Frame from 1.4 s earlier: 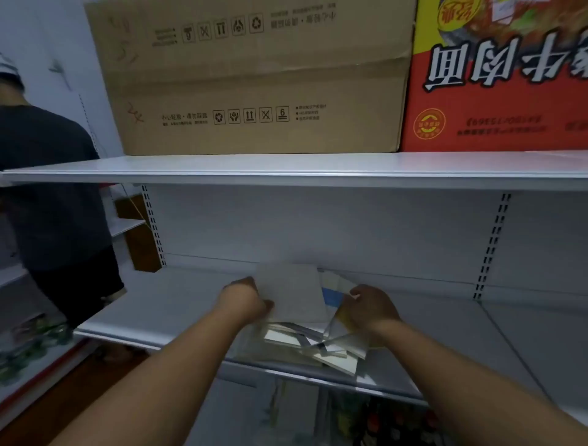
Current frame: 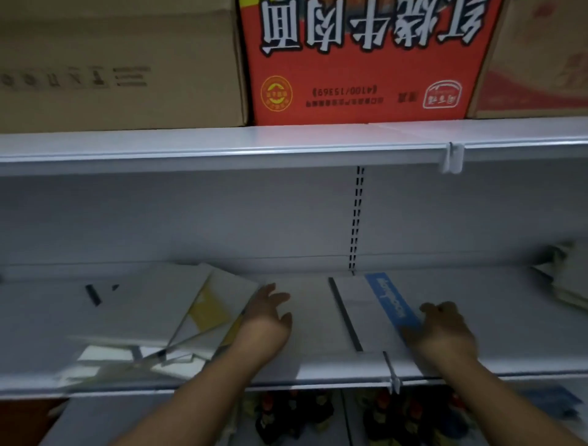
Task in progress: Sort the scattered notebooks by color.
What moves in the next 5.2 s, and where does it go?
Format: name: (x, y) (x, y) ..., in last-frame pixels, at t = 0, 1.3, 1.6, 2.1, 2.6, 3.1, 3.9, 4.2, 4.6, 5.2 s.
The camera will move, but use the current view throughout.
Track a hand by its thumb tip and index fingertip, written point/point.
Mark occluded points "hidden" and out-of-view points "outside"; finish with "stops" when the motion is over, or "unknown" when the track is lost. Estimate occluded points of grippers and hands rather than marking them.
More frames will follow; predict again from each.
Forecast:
cream notebook: (145, 305) (308, 311) (293, 320) (293, 320) (293, 320) hidden hidden hidden hidden hidden
yellow-striped notebook: (202, 315) (387, 304) (373, 311) (376, 309) (376, 309) (376, 309) hidden hidden hidden hidden
cream notebook: hidden (198, 309) (198, 309) (197, 306) (292, 278) (300, 310) stops
yellow-striped notebook: hidden hidden hidden (159, 317) (203, 308) (200, 311) (384, 314) (394, 311) stops
cream notebook: hidden hidden hidden hidden hidden hidden (150, 315) (150, 315) (152, 318) (57, 308)
left hand: (286, 306)/(282, 287) (288, 325)/(287, 322) (285, 311)/(273, 289) (147, 318)/(130, 329) (204, 313)/(192, 283) (184, 305)/(167, 286) (358, 327)/(360, 318) (246, 298)/(242, 284) (147, 328)/(106, 318) (32, 319)/(19, 307)
right hand: (402, 323)/(419, 318) (425, 318)/(428, 317) (393, 308)/(405, 301) (201, 321)/(223, 323) (326, 280)/(318, 272) (237, 309)/(249, 299) (414, 330)/(424, 328) (333, 302)/(334, 298) (194, 338)/(207, 349) (162, 316)/(203, 291)

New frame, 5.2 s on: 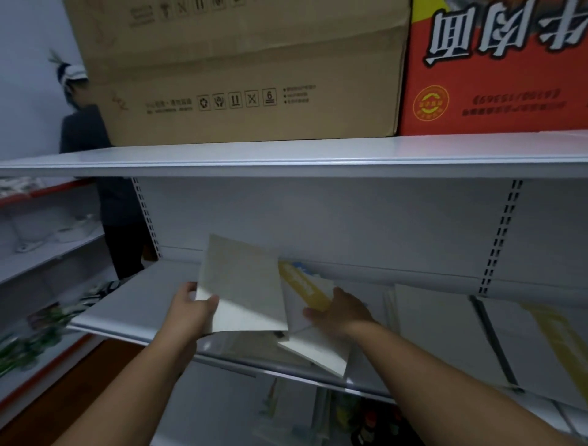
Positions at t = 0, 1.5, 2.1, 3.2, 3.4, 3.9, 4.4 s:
cream notebook: (243, 287) (446, 333) hidden hidden hidden hidden hidden
yellow-striped notebook: (301, 294) (567, 347) (567, 347) (567, 347) hidden hidden hidden
cream notebook: hidden (333, 319) (459, 318) (457, 332) stops
blue-striped notebook: hidden (302, 289) (302, 289) (430, 304) (544, 343) (544, 354) (544, 354)
cream notebook: hidden hidden hidden (317, 307) (317, 307) (317, 307) (289, 312)
blue-striped notebook: hidden hidden hidden (351, 306) (351, 306) (351, 306) (332, 306)
left hand: (216, 293)/(208, 282) (300, 324)/(273, 306) (404, 321)/(390, 316) (395, 320)/(388, 299) (503, 351)/(492, 326) (319, 301)/(304, 286) (262, 334)/(238, 330)
right hand: (304, 309)/(331, 292) (329, 345)/(343, 365) (467, 342)/(474, 336) (475, 329)/(478, 325) outside (439, 322)/(441, 314) (323, 318)/(339, 305)

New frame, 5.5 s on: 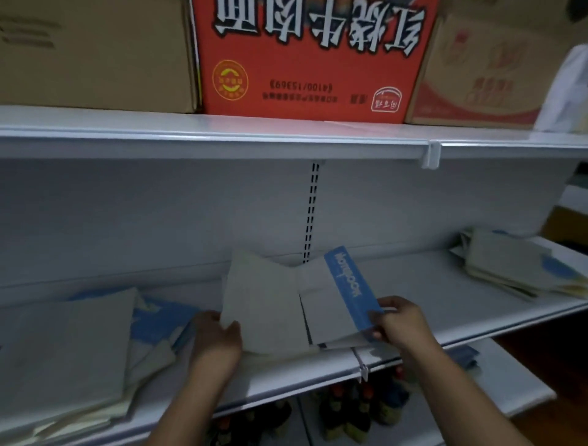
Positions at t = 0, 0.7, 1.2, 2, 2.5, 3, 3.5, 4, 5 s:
cream notebook: (64, 359) (79, 351) (92, 314) (256, 317) (256, 317) (256, 317) hidden hidden hidden
blue-striped notebook: (156, 326) (154, 326) (185, 308) (354, 305) (354, 305) hidden hidden hidden hidden
cream notebook: hidden hidden hidden (89, 334) (51, 381) (231, 283) (286, 313) (286, 313) hidden
blue-striped notebook: hidden hidden hidden (171, 317) (143, 324) (299, 261) (336, 289) (351, 317) (351, 317)
cream notebook: hidden hidden hidden hidden hidden (89, 347) (89, 347) (76, 361) (273, 285)
blue-striped notebook: hidden hidden hidden hidden hidden hidden hidden (157, 342) (347, 278)
left hand: (233, 321)/(228, 324) (58, 380)/(9, 377) (61, 337)/(51, 334) (170, 327)/(137, 308) (15, 427)/outside (202, 299)/(194, 280) (215, 311)/(193, 290) (41, 392)/outside (228, 308)/(222, 300)
right hand: (372, 318)/(374, 313) (166, 332)/(170, 319) (191, 306)/(182, 305) (295, 299)/(300, 283) (155, 337)/(181, 307) (324, 278)/(324, 275) (331, 296)/(347, 274) (136, 369)/(163, 301) (374, 289)/(378, 278)

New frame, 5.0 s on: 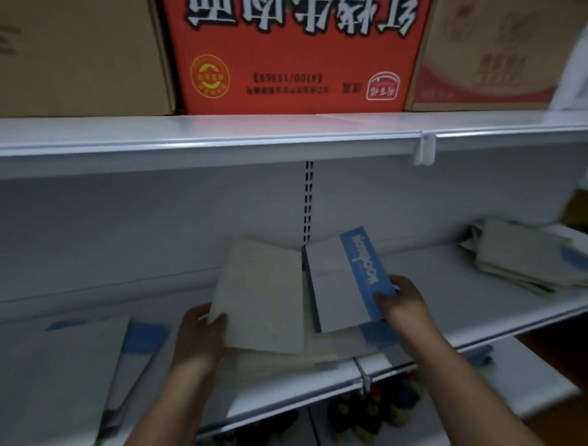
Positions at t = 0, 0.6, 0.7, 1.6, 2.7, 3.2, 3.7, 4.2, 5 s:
cream notebook: (260, 296) (254, 317) (254, 317) (254, 317) hidden hidden hidden hidden hidden
blue-striped notebook: (347, 280) (357, 307) (357, 307) (357, 307) hidden hidden hidden hidden hidden
cream notebook: (60, 382) (60, 382) (60, 382) (21, 378) (242, 318) (242, 318) hidden hidden hidden
blue-striped notebook: (138, 354) (138, 354) (138, 354) (136, 348) (354, 306) (354, 306) hidden hidden hidden
cream notebook: hidden hidden hidden hidden (30, 385) outside (224, 289) (236, 307) (236, 307)
blue-striped notebook: hidden hidden hidden hidden (126, 362) (106, 361) (320, 280) (350, 306) (350, 306)
cream notebook: hidden hidden hidden hidden hidden hidden (33, 386) (33, 386) (66, 367)
blue-striped notebook: hidden hidden hidden hidden hidden hidden (104, 369) (104, 369) (147, 339)
left hand: (221, 318)/(216, 308) (125, 361)/(105, 350) (59, 403)/(26, 388) outside (88, 371)/(60, 368) outside (200, 306)/(185, 298) (113, 358)/(72, 346) (9, 385)/(7, 363)
right hand: (376, 291)/(380, 279) (245, 299)/(246, 283) (184, 321)/(184, 301) (158, 322)/(163, 317) (242, 303)/(242, 289) (122, 367)/(146, 332) (345, 288)/(350, 284) (258, 295)/(267, 272) (160, 318)/(154, 323)

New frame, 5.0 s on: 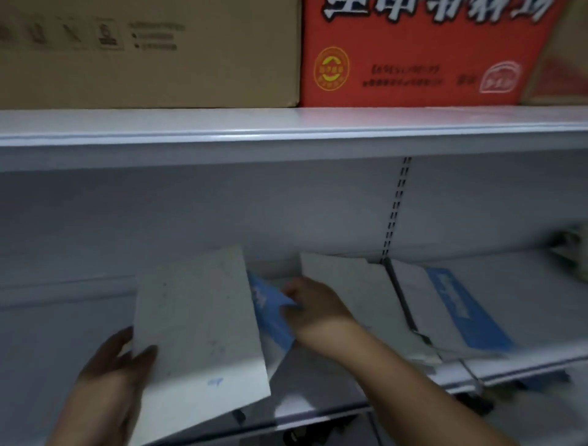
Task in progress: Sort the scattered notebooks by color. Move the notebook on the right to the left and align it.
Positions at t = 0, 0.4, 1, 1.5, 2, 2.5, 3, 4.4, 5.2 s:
cream notebook: (200, 340) (345, 298) (371, 292) stops
blue-striped notebook: (273, 322) (443, 294) (431, 313) (410, 313) stops
cream notebook: outside outside outside outside outside (578, 257) (533, 289) (581, 299) (572, 288)
blue-striped notebook: hidden outside outside outside outside outside (567, 287) (534, 287) (497, 295)
left hand: (162, 351)/(158, 331) (321, 285)/(314, 271) (414, 274)/(398, 261) outside/(566, 269) outside/(584, 262) (545, 270)/(529, 269) (558, 320)/(509, 294) (559, 310)/(528, 299) (557, 313)/(516, 295)
right hand: (287, 303)/(282, 307) (481, 311)/(487, 314) (496, 318)/(485, 321) outside outside outside outside outside/(567, 311) outside/(577, 283)

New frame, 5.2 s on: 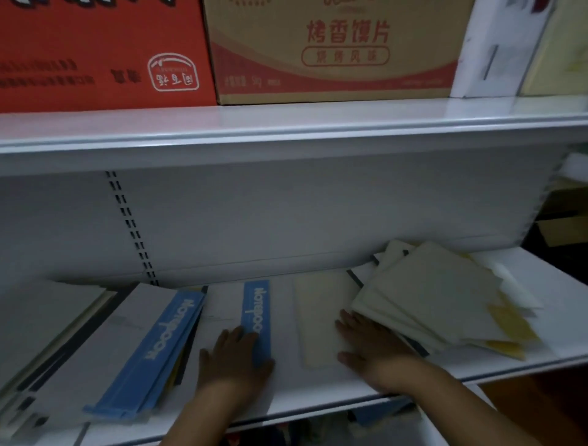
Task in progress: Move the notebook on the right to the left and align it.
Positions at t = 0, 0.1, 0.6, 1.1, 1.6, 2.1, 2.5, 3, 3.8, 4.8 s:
cream notebook: (323, 317) (323, 318) (346, 329) hidden hidden hidden hidden hidden hidden hidden
cream notebook: (439, 292) (439, 292) (438, 292) (325, 304) (331, 321) (325, 315) (325, 315) (325, 315) (325, 315) hidden
yellow-striped notebook: hidden hidden (521, 283) (521, 283) (474, 291) (356, 261) (240, 318) (247, 319) (263, 322) hidden
cream notebook: hidden hidden hidden (415, 288) (415, 288) (415, 288) (415, 288) (415, 288) (496, 285) (261, 328)
yellow-striped notebook: hidden hidden hidden hidden hidden (482, 302) (482, 302) (482, 302) (505, 302) (314, 319)
left hand: (273, 351)/(257, 326) (284, 334)/(271, 318) (340, 301)/(329, 287) (274, 314)/(264, 301) (313, 334)/(299, 304) (305, 332)/(291, 307) (223, 325)/(215, 311) (262, 342)/(252, 343) (418, 307)/(377, 283) (229, 333)/(191, 313)
right hand: (336, 347)/(334, 311) (330, 348)/(332, 322) (432, 333)/(420, 307) (356, 315)/(331, 322) (436, 313)/(447, 321) (367, 281)/(359, 288) (231, 356)/(227, 341) (299, 340)/(307, 305) (475, 305)/(496, 297) (394, 301)/(398, 293)

